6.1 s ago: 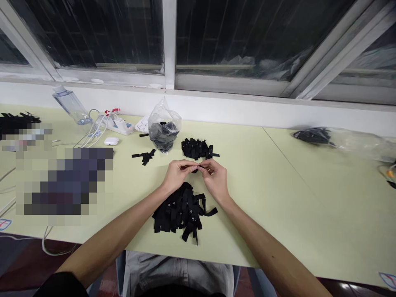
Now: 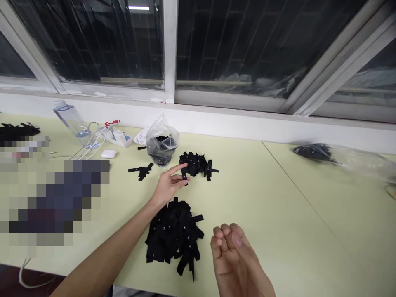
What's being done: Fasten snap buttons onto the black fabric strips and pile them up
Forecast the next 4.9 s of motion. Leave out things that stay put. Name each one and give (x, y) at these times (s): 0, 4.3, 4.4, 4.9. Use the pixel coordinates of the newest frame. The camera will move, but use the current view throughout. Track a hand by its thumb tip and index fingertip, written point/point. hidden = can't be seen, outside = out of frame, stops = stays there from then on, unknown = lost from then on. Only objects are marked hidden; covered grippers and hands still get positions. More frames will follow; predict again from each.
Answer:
black fabric strip: (184, 175) (187, 177) (188, 178) (191, 182)
left hand: (189, 183)/(186, 165) (192, 186)/(189, 165) (193, 187)/(190, 165) (196, 192)/(194, 168)
right hand: (233, 236)/(232, 231) (275, 233)/(264, 264) (239, 209)/(231, 207) (192, 179)/(192, 185)

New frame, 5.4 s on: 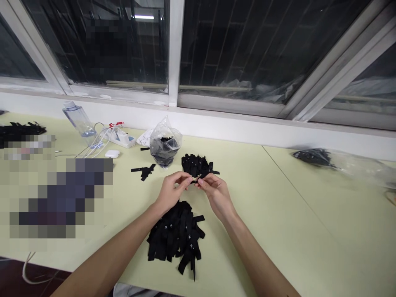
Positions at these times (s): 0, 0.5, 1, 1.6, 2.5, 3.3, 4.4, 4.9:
black fabric strip: (194, 181) (198, 182) (196, 187) (195, 187) (192, 183) (191, 188) (192, 189) (196, 188)
right hand: (200, 180)/(201, 181) (199, 182)/(201, 182) (203, 182)/(200, 182) (195, 182)/(193, 183) (194, 186)/(192, 181) (195, 184)/(190, 185) (195, 182)/(193, 185) (196, 182)/(194, 187)

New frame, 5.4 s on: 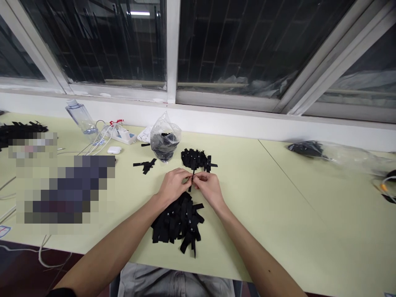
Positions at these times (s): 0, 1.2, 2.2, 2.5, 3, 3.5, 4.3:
black fabric strip: (192, 181) (193, 182) (188, 181) (190, 181) (189, 179) (189, 178) (186, 175)
left hand: (190, 179)/(195, 178) (191, 179)/(196, 180) (190, 174)/(192, 174) (191, 177)/(195, 175) (192, 176)/(194, 176) (189, 172)/(192, 171) (185, 171)/(190, 170)

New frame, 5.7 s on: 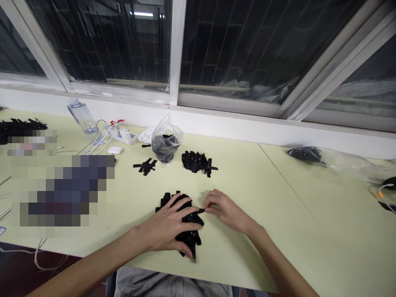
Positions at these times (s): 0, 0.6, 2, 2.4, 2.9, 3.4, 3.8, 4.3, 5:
black fabric strip: (200, 211) (199, 177) (191, 180) (191, 180) (193, 179) (191, 178) (189, 178) (190, 180) (191, 181)
left hand: (194, 260)/(205, 230) (201, 183)/(201, 178) (192, 178)/(191, 177) (191, 179)/(193, 174) (192, 179)/(194, 173) (191, 178)/(189, 176) (190, 177)/(194, 176) stops
right hand: (206, 208)/(208, 212) (207, 177)/(207, 178) (195, 182)/(192, 182) (196, 181)/(192, 180) (197, 181)/(193, 180) (195, 178)/(193, 176) (195, 179)/(190, 176) (197, 181)/(190, 176) (196, 182)/(191, 178)

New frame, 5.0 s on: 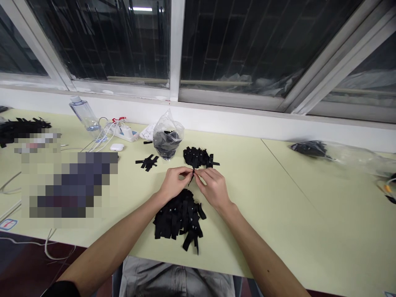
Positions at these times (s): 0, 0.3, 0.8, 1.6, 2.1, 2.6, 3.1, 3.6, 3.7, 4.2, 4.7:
right hand: (197, 176)/(192, 173) (197, 177)/(192, 173) (196, 179)/(192, 177) (197, 176)/(197, 180) (196, 173)/(196, 177) (197, 174)/(194, 174) (199, 173)/(195, 174) (198, 176)/(195, 177) (199, 177)/(196, 178) (202, 178)/(199, 181) (195, 179)/(191, 179)

